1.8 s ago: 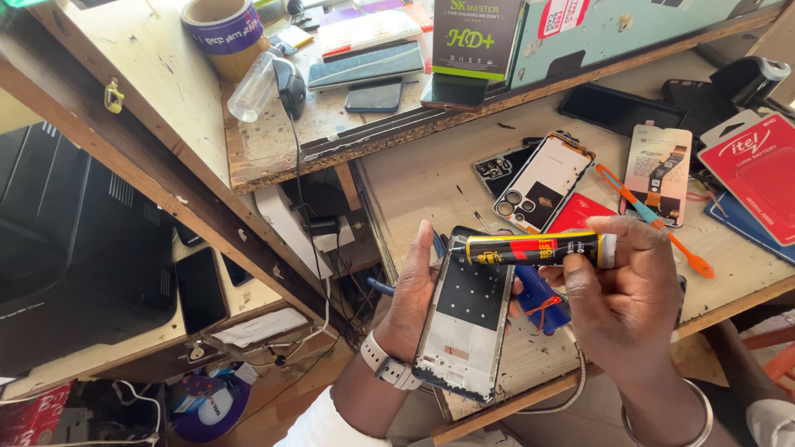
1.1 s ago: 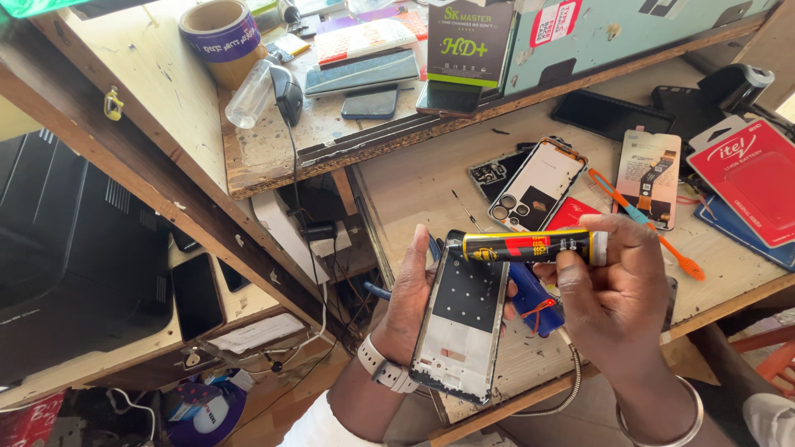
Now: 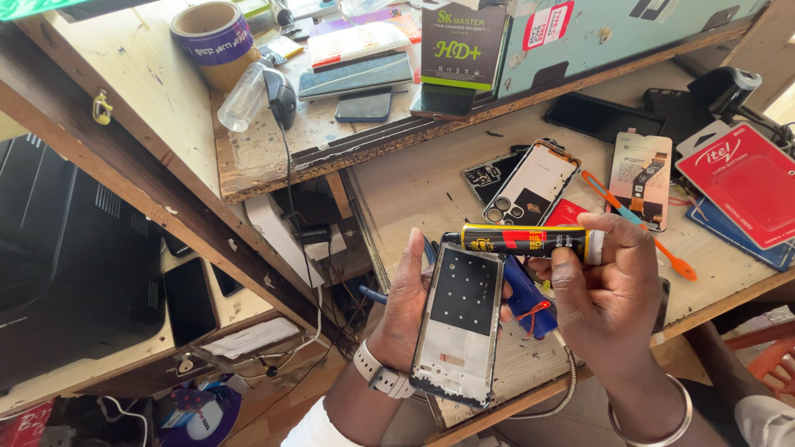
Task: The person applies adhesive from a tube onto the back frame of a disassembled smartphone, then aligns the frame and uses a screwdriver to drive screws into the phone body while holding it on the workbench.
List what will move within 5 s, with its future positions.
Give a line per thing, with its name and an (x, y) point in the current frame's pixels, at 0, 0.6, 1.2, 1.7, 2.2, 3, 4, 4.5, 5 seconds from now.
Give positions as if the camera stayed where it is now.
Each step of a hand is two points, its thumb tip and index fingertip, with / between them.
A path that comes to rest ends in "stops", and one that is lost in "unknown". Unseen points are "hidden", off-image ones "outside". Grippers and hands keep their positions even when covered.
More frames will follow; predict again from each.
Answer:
black and yellow adhesive tube: (527, 242) (528, 241) (537, 248) (524, 245) (588, 250) (602, 275) (602, 293) (605, 295) (606, 313)
left hand: (409, 234)/(497, 261) (410, 231)/(495, 261) (411, 231)/(495, 263) (411, 234)/(498, 266) (410, 233)/(492, 243) stops
right hand: (560, 253)/(587, 215) (560, 255)/(588, 218) (571, 261)/(599, 226) (559, 261)/(587, 222) (625, 265)/(664, 229) (647, 296)/(688, 261) (644, 310)/(685, 275) (643, 309)/(686, 272) (653, 321)/(694, 283)

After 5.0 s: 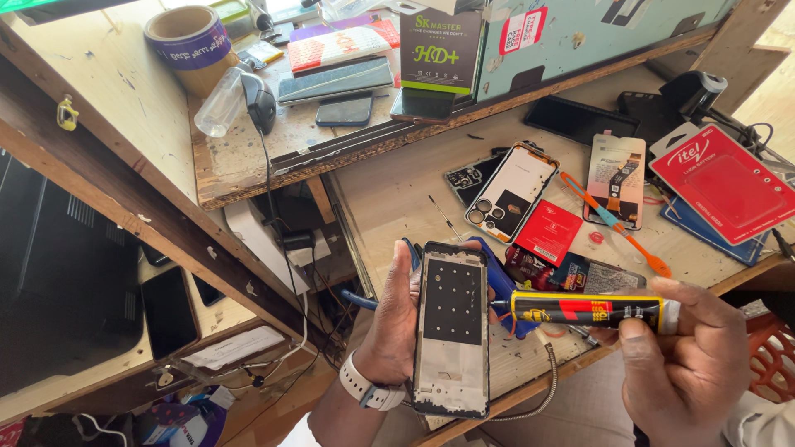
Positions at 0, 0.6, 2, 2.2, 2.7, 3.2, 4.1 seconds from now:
black and yellow adhesive tube: (589, 310) (588, 317) (585, 305) (587, 320) (587, 337) (590, 352) (572, 342)
right hand: (633, 317)/(671, 279) (637, 327)/(668, 290) (627, 320)/(661, 282) (640, 336)/(670, 297) (640, 343)/(669, 301) (646, 359)/(673, 317) (623, 343)/(647, 302)

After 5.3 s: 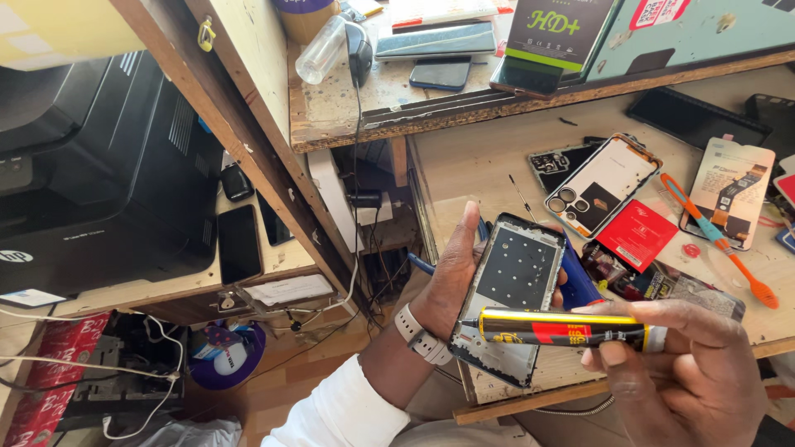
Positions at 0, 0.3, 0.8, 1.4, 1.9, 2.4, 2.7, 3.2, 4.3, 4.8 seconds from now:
black and yellow adhesive tube: (564, 329) (571, 298) (570, 293) (573, 264) (575, 313) (559, 347) (638, 309) (620, 302) (611, 378) (605, 376)
black and silver smartphone frame: (509, 296) (507, 307) (503, 306) (500, 304) (510, 297) (511, 299) (503, 303) (456, 314) (525, 335) (525, 335)
left hand: (466, 204)/(557, 232) (469, 203)/(554, 233) (466, 203)/(558, 232) (458, 208)/(551, 234) (470, 206)/(550, 237) (468, 203)/(557, 231) (462, 205)/(554, 231) (404, 224)/(504, 249) (453, 247)/(450, 236) (466, 231)/(475, 225)
right hand: (618, 340)/(656, 304) (619, 312)/(652, 276) (615, 309)/(652, 270) (613, 278)/(647, 244) (634, 319)/(662, 283) (619, 353)/(646, 313) (706, 334)/(719, 294) (617, 359)/(647, 311) (606, 421)/(617, 357) (604, 421)/(611, 358)

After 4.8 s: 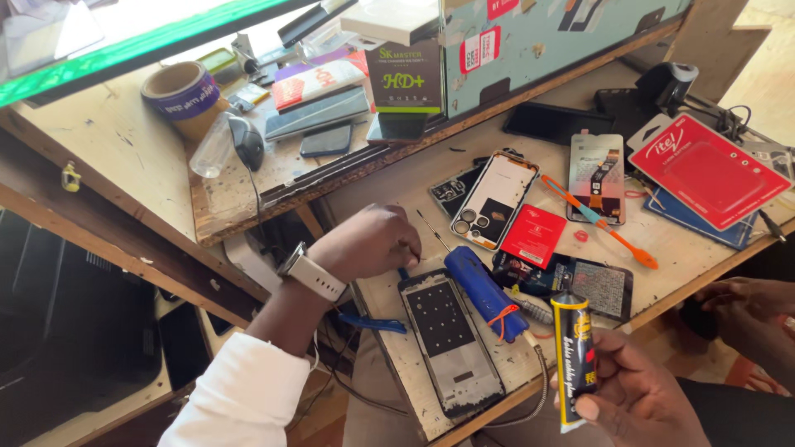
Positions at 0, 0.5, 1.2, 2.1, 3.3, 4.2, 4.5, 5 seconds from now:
black and yellow adhesive tube: (574, 360) (547, 360) (537, 344) (548, 348) (534, 344) (285, 116) (277, 135) (277, 135)
small black tube cap: (404, 271) (437, 271) (452, 287) (483, 321) (479, 318) hidden hidden hidden
left hand: (409, 263)/(415, 256) (435, 284)/(430, 271) (420, 287)/(435, 281) (448, 301)/(457, 296) (467, 312)/(474, 296) (292, 127)/(268, 121) (302, 178)/(280, 166) (416, 368)/(372, 318)
right hand: (585, 404)/(575, 340) (572, 391)/(556, 342) (572, 369)/(555, 322) (580, 370)/(568, 324) (586, 356)/(560, 319) (587, 318)/(583, 282) (600, 323)/(600, 288) (575, 325)/(612, 305)

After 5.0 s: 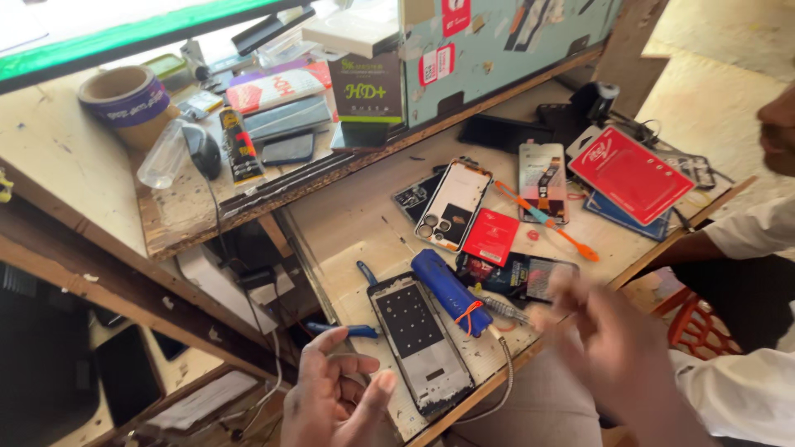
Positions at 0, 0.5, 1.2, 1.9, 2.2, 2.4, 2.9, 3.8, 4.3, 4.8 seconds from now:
black and silver smartphone frame: (420, 344) (420, 344) (396, 340) (381, 261) (375, 262) (354, 248) (314, 243) (370, 241) (369, 249) (378, 253)
replacement phone screen with flex cable: (543, 183) (541, 182) (562, 163) (463, 155) (464, 165) (446, 184) (411, 217) (386, 229) (384, 237) (384, 246)
left hand: (390, 374)/(341, 329) (419, 358)/(352, 305) (379, 342)/(352, 285) (322, 251)/(387, 223) (322, 240)/(389, 212) (320, 239)/(357, 208) (317, 259)/(291, 209) (375, 285)/(318, 210) (376, 285)/(329, 213) (394, 284)/(343, 213)
right hand: (536, 318)/(566, 297) (542, 186)/(570, 169) (594, 154)/(583, 158) (494, 162)/(455, 133) (477, 188)/(460, 143) (458, 214)/(450, 154) (434, 257)/(430, 177) (410, 282)/(401, 180) (410, 290)/(399, 184) (415, 297)/(393, 207)

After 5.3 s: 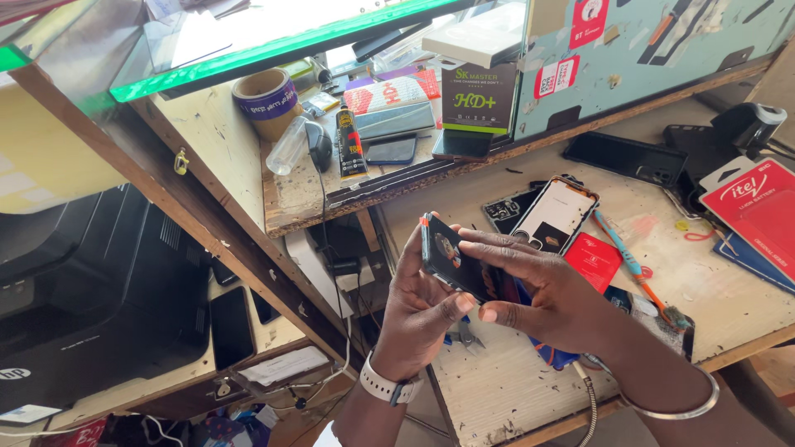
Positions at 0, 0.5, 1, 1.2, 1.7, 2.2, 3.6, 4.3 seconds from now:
black and silver smartphone frame: (462, 271) (472, 262) (453, 263) (458, 256) (455, 249) (456, 275) stops
replacement phone screen with flex cable: (465, 262) (472, 257) (453, 261) (458, 253) (455, 249) hidden hidden hidden
left hand: (467, 302)/(434, 217) (442, 264)/(451, 250) (397, 237)/(413, 234) (403, 232)/(415, 227) (448, 255)/(443, 221) (401, 253)/(465, 234) (404, 254)/(462, 239) (412, 252)/(467, 240)
right hand: (482, 320)/(465, 245) (474, 317)/(480, 237) (501, 282)/(483, 270) (506, 273)/(491, 266) (477, 288)/(478, 261) (511, 354)/(499, 286) (503, 349)/(495, 313) (501, 334)/(495, 308)

